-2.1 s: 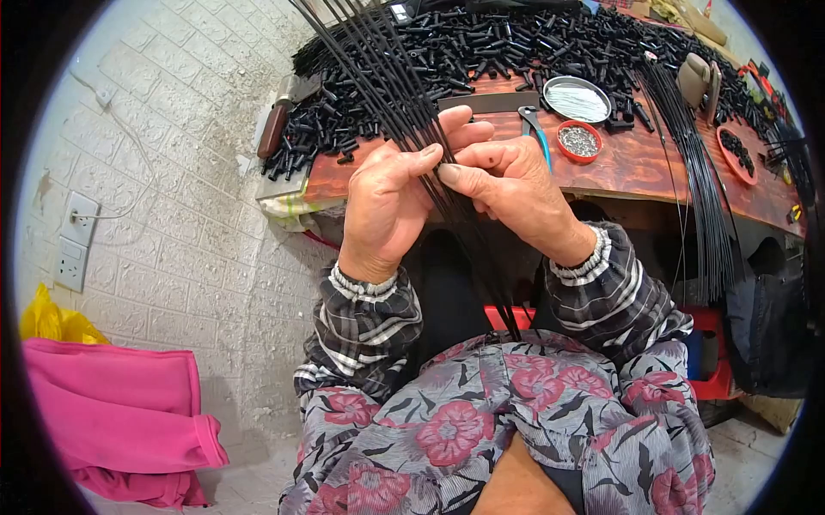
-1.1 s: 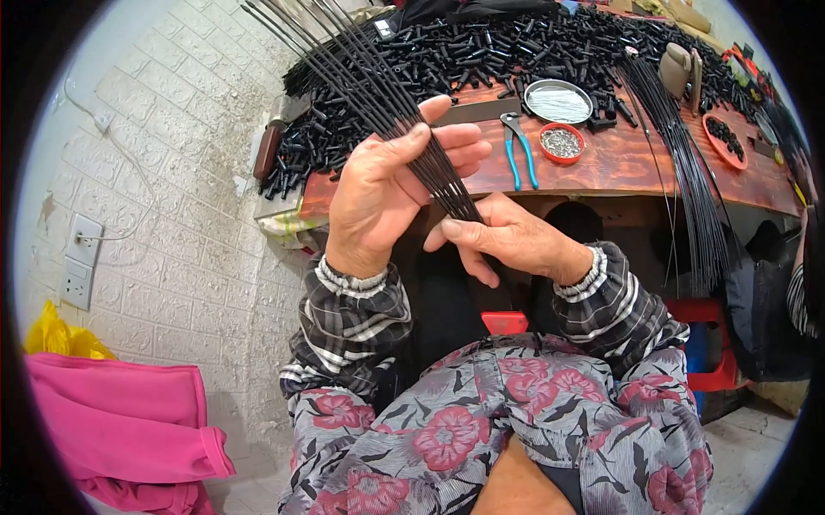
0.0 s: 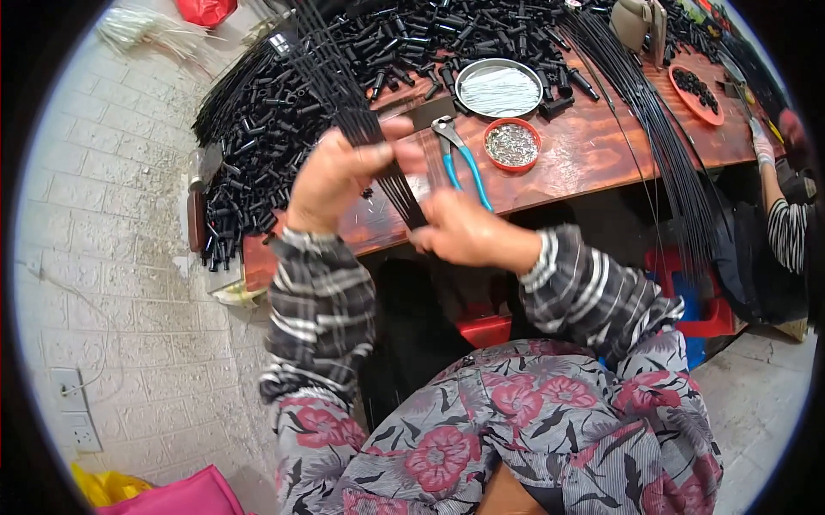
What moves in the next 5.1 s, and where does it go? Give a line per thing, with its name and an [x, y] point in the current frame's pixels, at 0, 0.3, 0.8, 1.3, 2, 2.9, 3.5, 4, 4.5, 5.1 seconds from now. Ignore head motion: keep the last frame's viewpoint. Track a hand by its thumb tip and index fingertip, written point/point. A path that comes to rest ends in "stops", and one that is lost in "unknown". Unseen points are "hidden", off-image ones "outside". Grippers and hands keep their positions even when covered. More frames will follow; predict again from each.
bundle of black umbrella ribs: [367, 139] [393, 141] [435, 172] [425, 148] [437, 128] [430, 136] [439, 130] stops
thin silver wire: hidden hidden hidden hidden hidden [486, 60] [437, 55] [436, 56] [433, 55] [447, 49]
left hand: [396, 157]/[413, 131] [378, 186]/[385, 177] [412, 112]/[420, 75] [419, 81]/[436, 63] [429, 75]/[446, 66] [429, 80]/[449, 77] [438, 71]/[455, 66] [442, 73]/[459, 68] [444, 72]/[463, 71] [451, 75]/[468, 71]
right hand: [430, 247]/[432, 249] [461, 247]/[465, 240] [469, 257]/[466, 246] [469, 249]/[467, 238] [544, 151]/[540, 149] [512, 64]/[509, 62] [494, 72]/[463, 63] [502, 75]/[463, 63] [503, 72]/[456, 55] [506, 51]/[467, 39]

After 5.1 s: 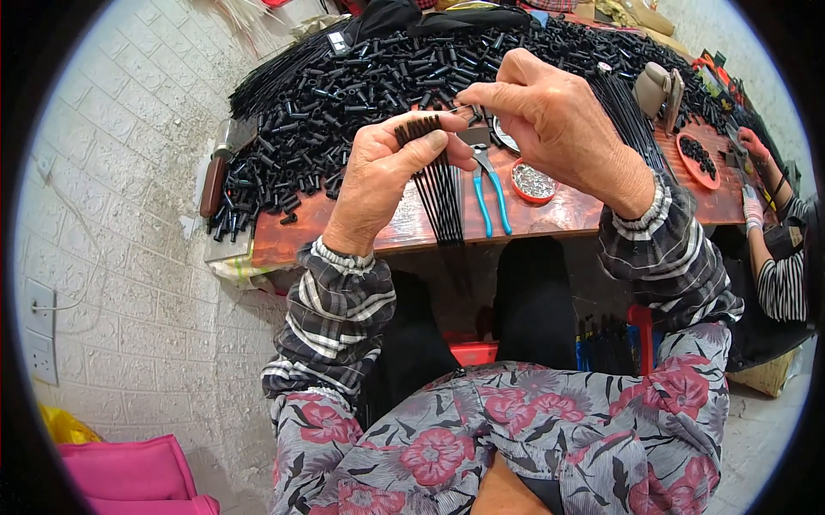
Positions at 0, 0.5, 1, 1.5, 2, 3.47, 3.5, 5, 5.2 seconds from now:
bundle of black umbrella ribs: [438, 200] [442, 198] [446, 196] [451, 196] [453, 196] [430, 325] [429, 323] hidden hidden
thin silver wire: [451, 111] [451, 112] [456, 113] [456, 114] [442, 112] [408, 400] [407, 401] hidden hidden
left hand: [452, 140]/[470, 134] [461, 141]/[480, 138] [467, 146]/[482, 142] [476, 148]/[482, 142] [473, 147]/[480, 149] [471, 203]/[464, 166] [469, 203]/[462, 167] unknown
right hand: [511, 117]/[472, 103] [500, 114]/[477, 108] [492, 124]/[479, 121] [488, 123]/[476, 116] [467, 109]/[431, 80] [468, 327]/[454, 299] [476, 326]/[456, 293] [477, 151]/[450, 145] [477, 153]/[454, 147]

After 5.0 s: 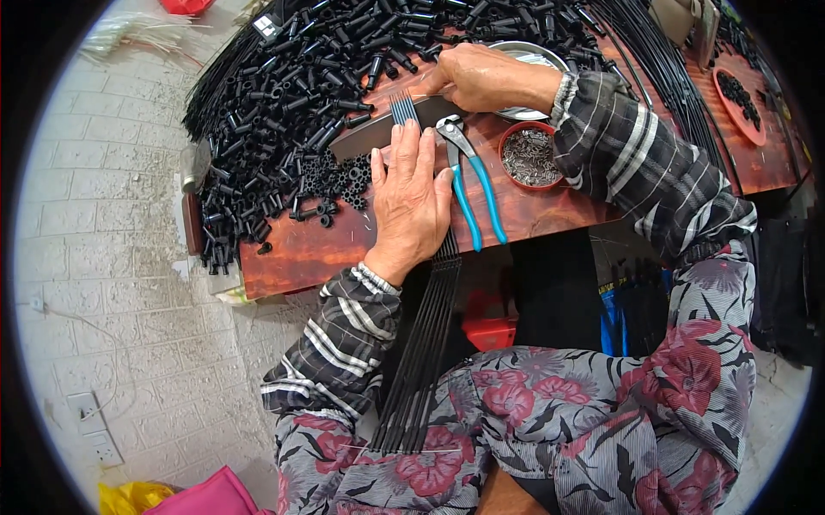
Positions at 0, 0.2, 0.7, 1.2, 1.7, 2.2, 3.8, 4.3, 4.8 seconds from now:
thin silver wire: [420, 98] [422, 96] [421, 96] [424, 94] [417, 93] [400, 94] [417, 94] stops
right hand: [460, 97]/[425, 97] [461, 100]/[431, 98] [461, 98]/[428, 97] [462, 99]/[433, 97] [465, 86]/[427, 94] [425, 96]/[420, 89] [462, 100]/[435, 94] [456, 94]/[427, 88] [464, 97]/[428, 92]

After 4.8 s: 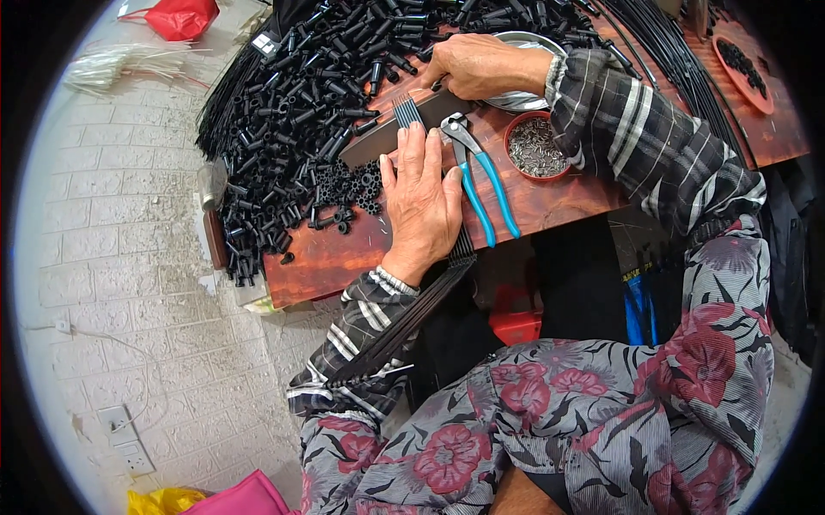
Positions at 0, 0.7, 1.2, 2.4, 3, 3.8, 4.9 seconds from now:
bundle of black umbrella ribs: hidden hidden hidden hidden [461, 263] hidden [448, 184]
right hand: [465, 94]/[429, 94] [442, 45]/[416, 53] [454, 94]/[423, 99] [453, 87]/[424, 91] [450, 95]/[424, 96] [444, 94]/[419, 97] [476, 245]/[469, 218]

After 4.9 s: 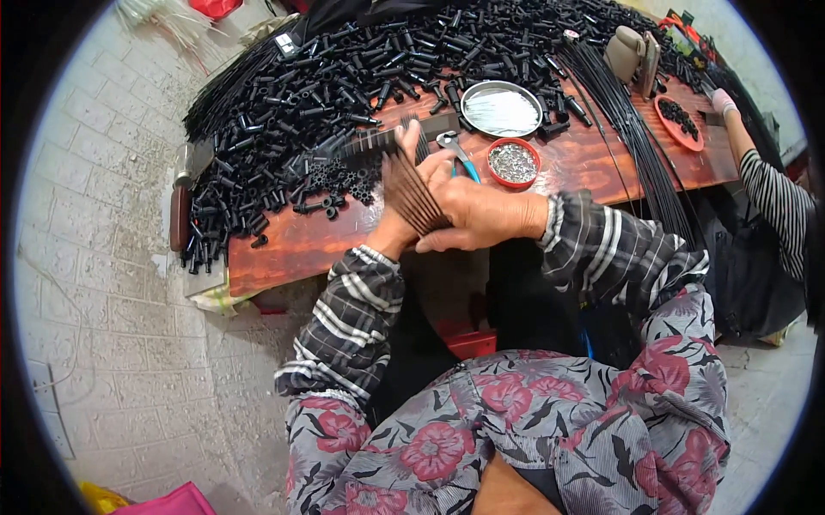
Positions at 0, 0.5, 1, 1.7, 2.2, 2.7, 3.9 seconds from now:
bundle of black umbrella ribs: [419, 206] [424, 111] [370, 196] [425, 173] [447, 252] [439, 272] [477, 365]
thin silver wire: hidden hidden [427, 306] hidden hidden hidden [460, 252]
thin silver wire: hidden hidden [433, 283] hidden hidden hidden [457, 268]
left hand: [459, 185]/[457, 155] [352, 3]/[450, 63] [326, 80]/[346, 76] [376, 225]/[409, 210] [469, 313]/[466, 292] [364, 245]/[384, 224] [417, 295]/[419, 279]
right hand: [439, 261]/[434, 238] outside [385, 16]/[405, 61] [445, 147]/[427, 158] [442, 283]/[449, 278] [435, 305]/[444, 295] [447, 344]/[446, 347]

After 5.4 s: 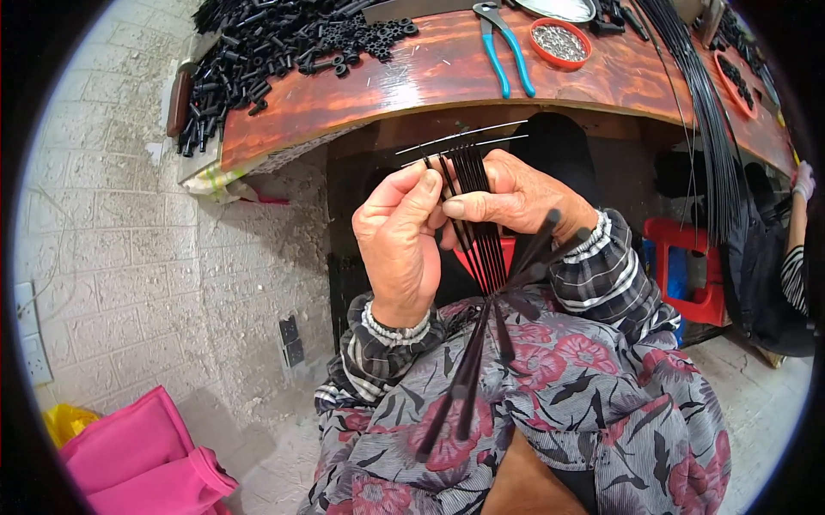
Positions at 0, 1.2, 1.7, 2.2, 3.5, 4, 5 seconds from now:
bundle of black umbrella ribs: [486, 257] [484, 247] [487, 238] [486, 244] [475, 246] [479, 251] hidden
thin silver wire: [462, 135] [475, 137] [491, 138] [490, 135] [461, 124] [470, 124] hidden
thin silver wire: [470, 147] [479, 148] [494, 149] [493, 145] [458, 136] [471, 134] hidden
black plastic umbrella runner: hidden hidden hidden [223, 102] [397, 115] [408, 123] [409, 122]
left hand: [437, 185]/[447, 173] [310, 129]/[311, 113] [246, 80]/[260, 63] [247, 100]/[248, 102] [392, 125]/[395, 106] [402, 128]/[405, 102] [401, 127]/[407, 99]
right hand: [457, 225]/[454, 226] [476, 208]/[473, 224] [485, 201]/[482, 219] [484, 201]/[480, 217] [442, 208]/[446, 226] [448, 207]/[446, 226] unknown

